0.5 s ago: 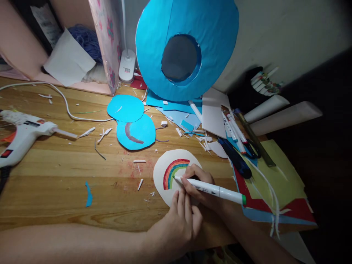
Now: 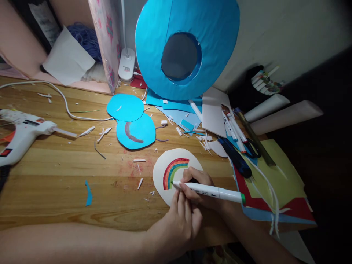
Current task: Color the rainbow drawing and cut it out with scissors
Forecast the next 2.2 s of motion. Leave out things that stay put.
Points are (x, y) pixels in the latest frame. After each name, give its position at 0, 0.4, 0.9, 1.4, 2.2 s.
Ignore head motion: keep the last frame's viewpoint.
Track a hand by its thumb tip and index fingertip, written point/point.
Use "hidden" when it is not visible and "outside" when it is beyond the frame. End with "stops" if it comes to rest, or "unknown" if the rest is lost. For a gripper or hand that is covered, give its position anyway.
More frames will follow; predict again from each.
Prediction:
white marker with green end: (209, 191) (209, 188) (209, 187) (213, 185) (220, 191)
right hand: (180, 185)/(186, 186) (181, 187)/(187, 189) (181, 182)/(188, 184) (184, 174)/(190, 176) (191, 172)/(197, 177)

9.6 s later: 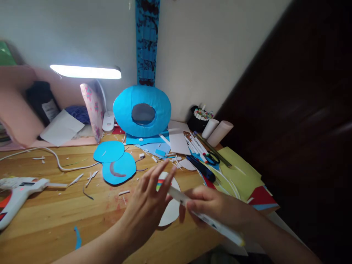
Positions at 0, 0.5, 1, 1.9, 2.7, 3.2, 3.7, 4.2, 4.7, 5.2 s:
white paper circle with rainbow drawing: (168, 205) (168, 205) (168, 205) (154, 198) stops
white marker with yellow end: (203, 215) (232, 198) (253, 186) (172, 190) (175, 194) (176, 194) (178, 195) stops
small white marker cap: hidden hidden (193, 263) (178, 232) (178, 231) (178, 231) (179, 232) (178, 232) (180, 234) (180, 235)
left hand: (170, 192)/(175, 172) outside (190, 258)/(188, 262) (171, 233)/(165, 228) (172, 234)/(165, 225) (171, 235)/(165, 226) (174, 235)/(165, 226) (172, 231)/(163, 226) (174, 233)/(164, 230) (177, 229)/(166, 230)

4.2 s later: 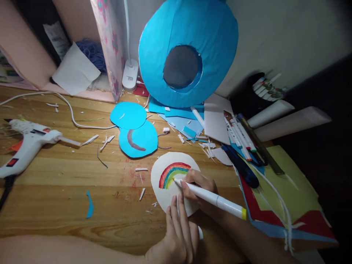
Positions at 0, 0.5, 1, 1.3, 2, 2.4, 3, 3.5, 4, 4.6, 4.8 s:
white paper circle with rainbow drawing: (175, 183) (174, 182) (175, 183) (175, 183) (175, 188) stops
white marker with yellow end: (211, 197) (212, 198) (213, 197) (214, 196) (216, 179) (218, 198) (217, 207) (221, 208) (218, 210) (223, 215) (221, 213)
small white marker cap: (200, 233) (200, 233) (200, 232) (200, 232) (200, 225) (200, 226) (201, 229) stops
left hand: (191, 227)/(182, 218) (191, 225)/(181, 222) (195, 222)/(183, 221) (198, 222)/(183, 221) (191, 222)/(186, 212) (190, 225)/(188, 210) (189, 226)/(191, 208) (191, 226)/(188, 214) (193, 230)/(188, 215) (192, 227)/(188, 212) (191, 226)/(187, 212)
right hand: (182, 180)/(190, 191) (184, 179)/(191, 189) (185, 178)/(192, 188) (187, 178)/(193, 187) (189, 176)/(188, 171) (183, 187)/(191, 192) (181, 193)/(191, 200) (185, 186)/(195, 196) (184, 186)/(194, 197) (188, 184)/(198, 196) (188, 184)/(197, 196)

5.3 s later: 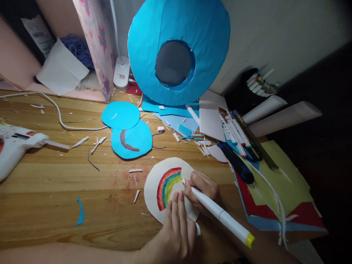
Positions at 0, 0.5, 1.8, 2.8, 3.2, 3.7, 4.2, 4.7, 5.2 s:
white paper circle with rainbow drawing: (171, 191) (171, 191) (173, 188) (171, 186) (171, 186) (171, 185) (171, 183) stops
white marker with yellow end: (218, 211) (218, 208) (221, 178) (209, 187) (210, 194) (207, 199) (206, 202) stops
small white marker cap: (198, 230) (198, 230) (198, 237) (199, 237) (199, 237) (200, 239) (199, 238) stops
left hand: (189, 227)/(184, 212) (188, 226)/(183, 212) (188, 236)/(184, 220) (192, 236)/(186, 223) (191, 236)/(186, 219) (191, 229)/(184, 219) (194, 225)/(184, 223) (193, 225)/(183, 223) (190, 225)/(183, 222)
right hand: (187, 181)/(196, 194) (187, 182)/(195, 192) (191, 168)/(193, 172) (179, 177)/(186, 185) (179, 179)/(186, 186) (176, 182)/(183, 189) (174, 190)/(183, 197) (173, 195)/(181, 201) (174, 195)/(183, 201)

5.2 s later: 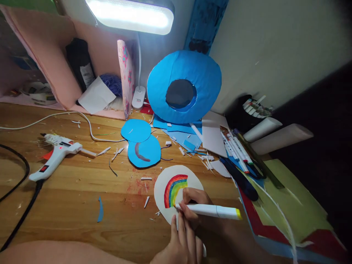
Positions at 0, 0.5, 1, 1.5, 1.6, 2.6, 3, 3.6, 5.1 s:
white marker with yellow end: (208, 210) (209, 206) (215, 212) (213, 218) (213, 219) (211, 203) (211, 203) (214, 223) (224, 221)
left hand: (196, 239)/(189, 235) (197, 240)/(189, 231) (198, 242)/(189, 230) (198, 242)/(190, 235) (196, 240)/(190, 234) (197, 251)/(192, 236) (199, 245)/(191, 236) (199, 253)/(194, 234) (200, 255)/(194, 234)

